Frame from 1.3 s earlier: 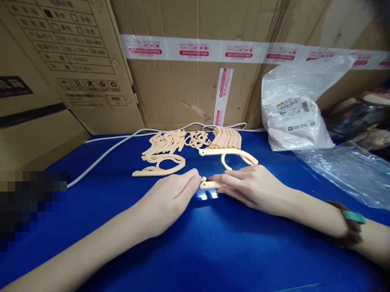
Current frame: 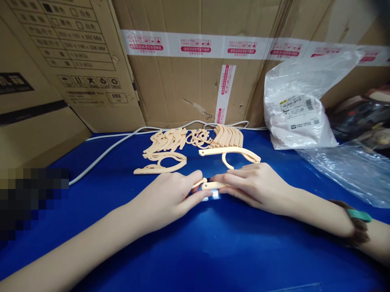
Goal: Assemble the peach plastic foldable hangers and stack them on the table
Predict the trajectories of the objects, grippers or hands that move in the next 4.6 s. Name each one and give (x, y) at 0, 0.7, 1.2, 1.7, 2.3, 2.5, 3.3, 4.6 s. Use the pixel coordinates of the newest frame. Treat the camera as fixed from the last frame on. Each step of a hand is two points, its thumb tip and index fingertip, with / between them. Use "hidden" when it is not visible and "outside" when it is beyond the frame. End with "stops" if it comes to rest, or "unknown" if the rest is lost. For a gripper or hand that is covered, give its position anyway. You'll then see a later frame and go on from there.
peach foldable hanger: (235, 161) (235, 165) (235, 165) (235, 164) (236, 165) (234, 164) (217, 164) (227, 183)
peach hanger clip piece: (199, 183) hidden hidden hidden hidden hidden hidden (202, 172)
left hand: (210, 193)/(191, 198) (197, 187)/(190, 193) (205, 190)/(193, 193) (202, 190)/(192, 194) (204, 189)/(192, 195) (204, 192)/(193, 197) (196, 179)/(188, 183) (189, 183)/(203, 190)
right hand: (222, 190)/(215, 184) (221, 191)/(213, 186) (222, 193)/(211, 185) (222, 194)/(212, 185) (222, 193)/(211, 185) (223, 194)/(212, 186) (228, 176)/(222, 167) (228, 169)/(221, 163)

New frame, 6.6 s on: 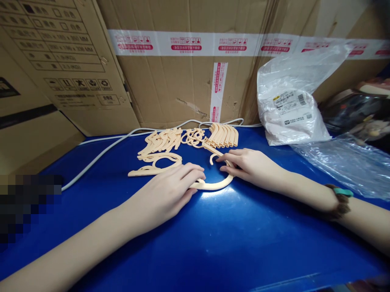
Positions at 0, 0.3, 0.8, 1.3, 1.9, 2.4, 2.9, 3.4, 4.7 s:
peach foldable hanger: (223, 177) (216, 178) (206, 194) (194, 196) (188, 190) stops
peach hanger clip piece: (200, 181) (199, 174) (198, 175) (201, 177) (200, 178) (198, 179) (198, 178) (198, 179) (197, 174)
peach hanger clip piece: hidden hidden hidden hidden hidden hidden (149, 146) (160, 131) (228, 186)
left hand: (194, 187)/(204, 183) (192, 181)/(192, 185) (199, 189)/(193, 186) (188, 184)/(191, 184) (184, 177)/(189, 180) (152, 149)/(144, 152) (150, 149)/(141, 155) (157, 141)/(151, 150) (188, 175)/(189, 174)
right hand: (222, 168)/(217, 163) (223, 178)/(218, 172) (215, 213)/(219, 203) (218, 190)/(215, 179) (220, 198)/(222, 194) (219, 196)/(220, 190) (220, 195)/(220, 191) (218, 192)/(208, 174) (218, 190)/(216, 187)

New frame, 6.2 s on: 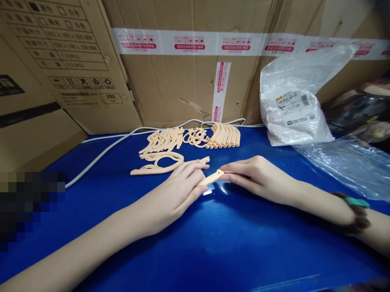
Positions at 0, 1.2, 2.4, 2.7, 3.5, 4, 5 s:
peach foldable hanger: (204, 179) (206, 184) (208, 187) (208, 188) (202, 192) (201, 192) (197, 192)
peach hanger clip piece: (223, 173) (231, 182) (233, 186) (234, 188) (236, 191) (225, 190) hidden
left hand: (207, 187)/(211, 187) (206, 193)/(208, 198) (208, 196)/(206, 200) (208, 197)/(208, 201) (213, 204)/(213, 185) (214, 207)/(211, 185) (218, 215)/(207, 174)
right hand: (223, 178)/(220, 182) (224, 187)/(236, 188) (223, 190)/(239, 192) (225, 193)/(241, 194) (227, 222)/(226, 186) (226, 227)/(224, 195) (227, 220)/(217, 212)

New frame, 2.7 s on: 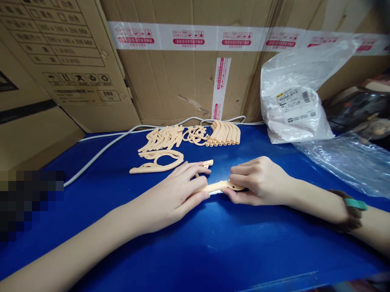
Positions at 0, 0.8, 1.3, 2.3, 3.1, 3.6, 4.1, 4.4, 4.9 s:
peach foldable hanger: (208, 186) (202, 190) (201, 190) (198, 190) (201, 184) (204, 184) (210, 189) (216, 193) (213, 198)
peach hanger clip piece: (235, 186) (237, 189) (225, 188) hidden (218, 183) (219, 181) (221, 177) (220, 174) hidden
left hand: (208, 195)/(208, 199) (213, 202)/(214, 183) (214, 205)/(212, 183) (218, 213)/(207, 171) (211, 203)/(211, 170) (214, 208)/(213, 172) (185, 181)/(210, 177) (196, 192)/(216, 176) (209, 226)/(208, 156)
right hand: (226, 190)/(241, 192) (228, 220)/(227, 184) (227, 225)/(224, 193) (228, 217)/(218, 210) (224, 194)/(216, 184) (224, 192)/(216, 179) (229, 179)/(220, 167) (228, 171)/(219, 168) (225, 175)/(216, 173)

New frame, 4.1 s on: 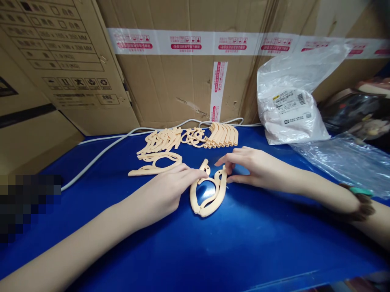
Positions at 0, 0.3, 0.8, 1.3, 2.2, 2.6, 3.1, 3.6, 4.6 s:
peach foldable hanger: (207, 191) (213, 195) (210, 199) (206, 195) (175, 154) (159, 160) stops
left hand: (183, 184)/(208, 179) (194, 194)/(213, 178) (206, 228)/(205, 159) (202, 213)/(207, 170) (169, 173)/(176, 138) (154, 168)/(156, 145) (156, 168)/(159, 147) stops
right hand: (227, 181)/(218, 168) (225, 173)/(217, 170) (222, 177)/(214, 175) (219, 172)/(220, 175) (219, 173)/(213, 169) (218, 188)/(210, 174) stops

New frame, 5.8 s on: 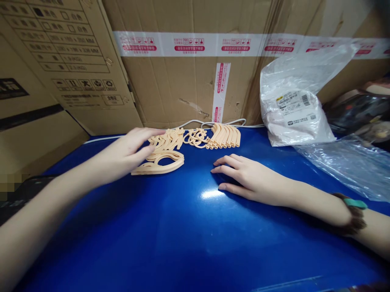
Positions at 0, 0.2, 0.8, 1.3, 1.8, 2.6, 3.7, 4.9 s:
peach hanger hook: hidden hidden hidden hidden (202, 135) (202, 153) (196, 169) (194, 160)
left hand: (160, 146)/(166, 134) (189, 179)/(196, 160) (198, 190)/(208, 175) (197, 190)/(208, 176) (197, 190)/(207, 176) (198, 174)/(194, 183) (194, 163)/(194, 176) (187, 159)/(193, 173)
right hand: (220, 188)/(213, 175) (221, 188)/(214, 173) (222, 188)/(214, 173) (222, 170)/(216, 164) (204, 137)/(207, 137) (206, 169)/(209, 170) (221, 165)/(216, 162) (240, 140)/(241, 145)

